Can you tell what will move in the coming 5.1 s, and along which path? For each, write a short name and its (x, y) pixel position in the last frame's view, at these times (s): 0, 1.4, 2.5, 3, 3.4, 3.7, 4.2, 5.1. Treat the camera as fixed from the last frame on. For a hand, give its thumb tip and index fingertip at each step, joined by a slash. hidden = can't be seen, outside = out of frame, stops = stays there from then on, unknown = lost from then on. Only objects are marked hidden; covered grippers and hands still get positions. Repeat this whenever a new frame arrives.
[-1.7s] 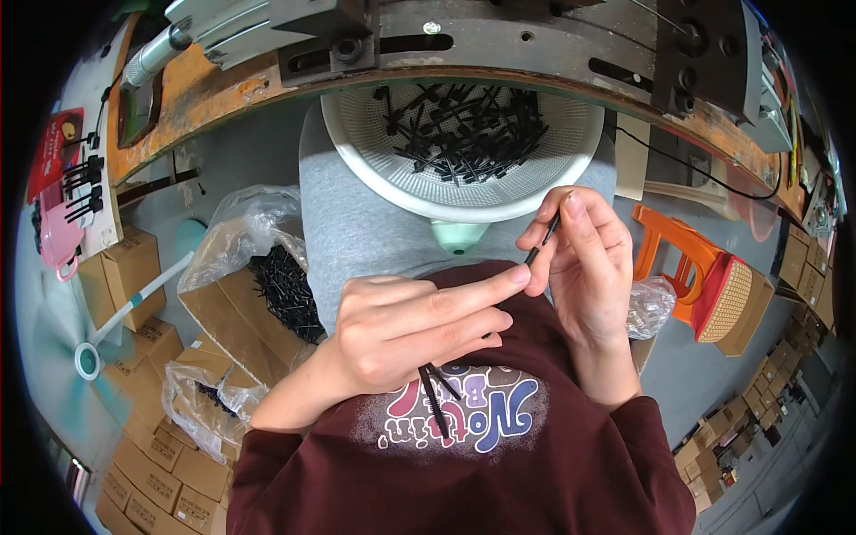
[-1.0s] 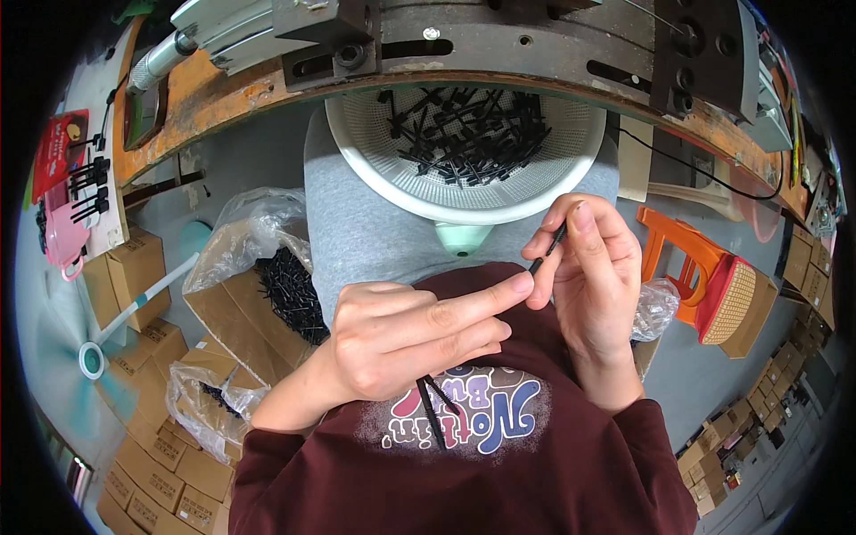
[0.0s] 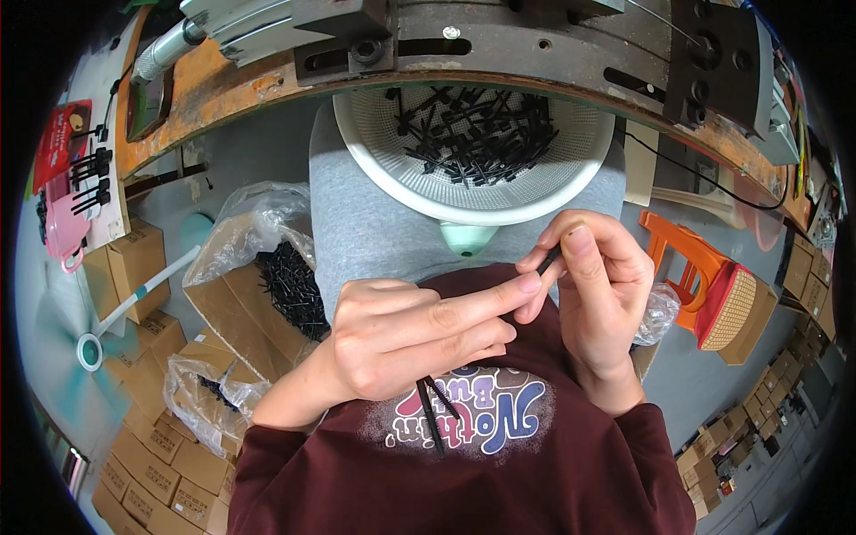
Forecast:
black plastic stem: (548, 259) outside hidden hidden hidden hidden hidden hidden
small bunch of black plastic stems: (432, 403) (594, 192) hidden hidden hidden hidden hidden hidden
black plastic stem: hidden hidden hidden hidden hidden hidden outside (633, 201)
left hand: (488, 340)/(492, 327) (585, 153)/(571, 109) (548, 261)/(598, 203) unknown
right hand: (576, 236)/(541, 233) (700, 182)/(708, 159) unknown

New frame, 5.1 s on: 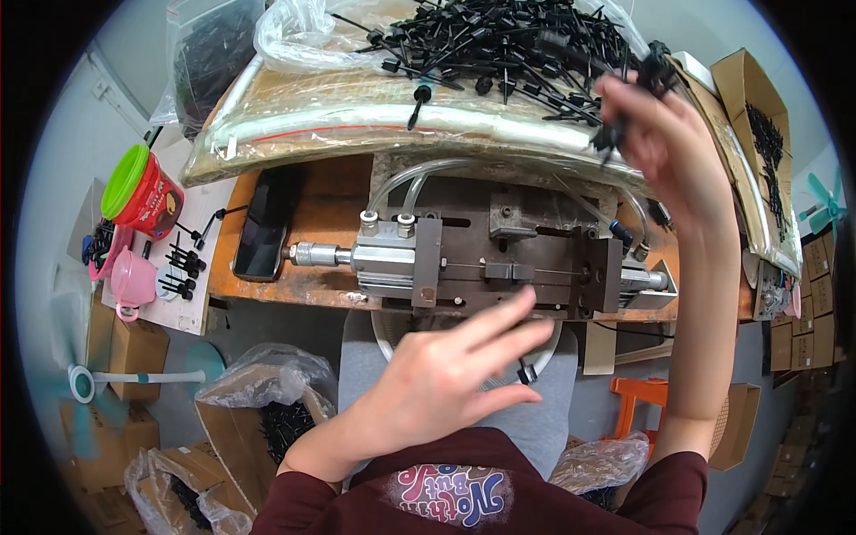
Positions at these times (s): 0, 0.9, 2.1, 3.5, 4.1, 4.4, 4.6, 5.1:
bunch of black plastic stems: (634, 96) (624, 307) (599, 332) (568, 351) (609, 353) (584, 362) (568, 348) (613, 344)
black plastic stem: hidden (514, 302) (511, 266) (510, 298) hidden hidden hidden hidden
black plastic stem: hidden hidden hidden (550, 327) (510, 266) (510, 273) (510, 273) hidden
left hand: (515, 369)/(529, 316) (487, 324)/(502, 290) (505, 340)/(511, 312) (531, 393)/(538, 357) (511, 334)/(509, 311) (533, 379)/(541, 333) (538, 402)/(552, 360) (497, 338)/(508, 317)
right hand: (616, 97)/(601, 92) (603, 301)/(599, 290) (582, 322)/(582, 323) (558, 343)/(565, 316) (567, 342)/(589, 325) (571, 351)/(577, 326) (550, 354)/(552, 328) (588, 325)/(600, 314)

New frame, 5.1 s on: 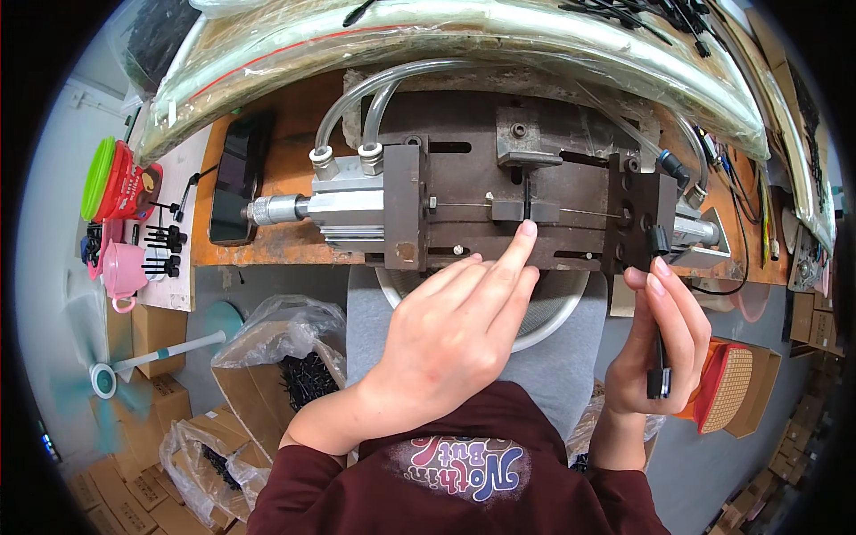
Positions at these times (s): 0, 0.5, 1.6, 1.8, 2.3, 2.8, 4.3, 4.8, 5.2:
bunch of black plastic stems: (659, 321) (640, 324) hidden hidden hidden hidden hidden hidden hidden
black plastic stem: hidden hidden (699, 283) (624, 238) (522, 204) (514, 250) hidden hidden hidden
black plastic stem: (358, 13) (358, 13) (358, 13) (358, 13) outside (431, 19) (520, 203) hidden hidden
bunch of black plastic stems: hidden hidden hidden hidden hidden hidden outside (724, 11) (763, 130)
left hand: (511, 298)/(524, 272) (533, 333)/(548, 279) (519, 300)/(524, 268) (534, 265)/(530, 216) outside (352, 29)/outside (515, 307)/(517, 284) (504, 380)/(512, 362) (489, 324)/(489, 232)
right hand: (629, 289)/(647, 280) (625, 333)/(629, 312) (643, 328)/(679, 266) (579, 306)/(606, 277) (527, 290)/(535, 272) (617, 93)/(638, 53) outside unknown

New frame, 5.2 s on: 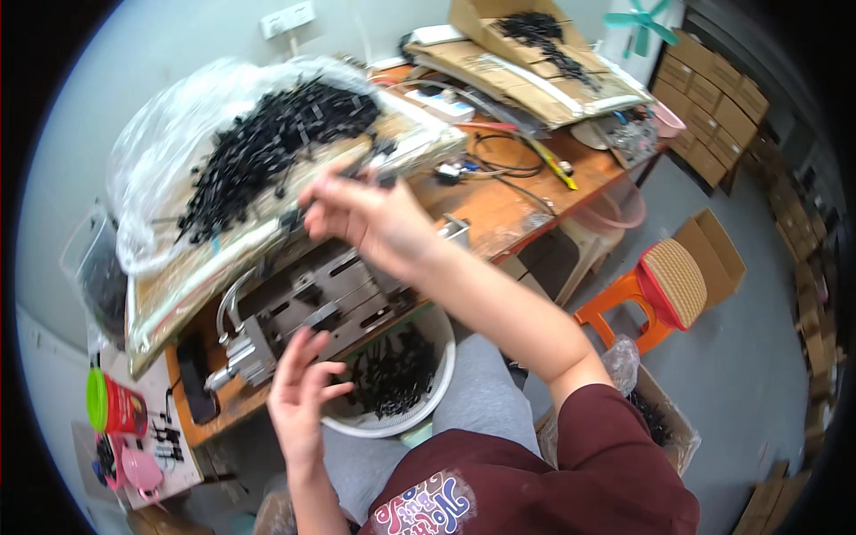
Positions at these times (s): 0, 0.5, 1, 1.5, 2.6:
bunch of black plastic stems: (345, 185) (391, 262) (407, 277) (413, 297) (390, 307)
black plastic stem: hidden (329, 361) (318, 325) (325, 304) hidden
left hand: (322, 369)/(308, 331) (327, 410)/(316, 384) (347, 370)/(336, 353) (355, 353)/(344, 339) (358, 355)/(345, 342)
right hand: (326, 181)/(319, 184) (372, 262)/(364, 260) (386, 275)/(374, 269) (387, 292)/(376, 279) (381, 293)/(367, 277)

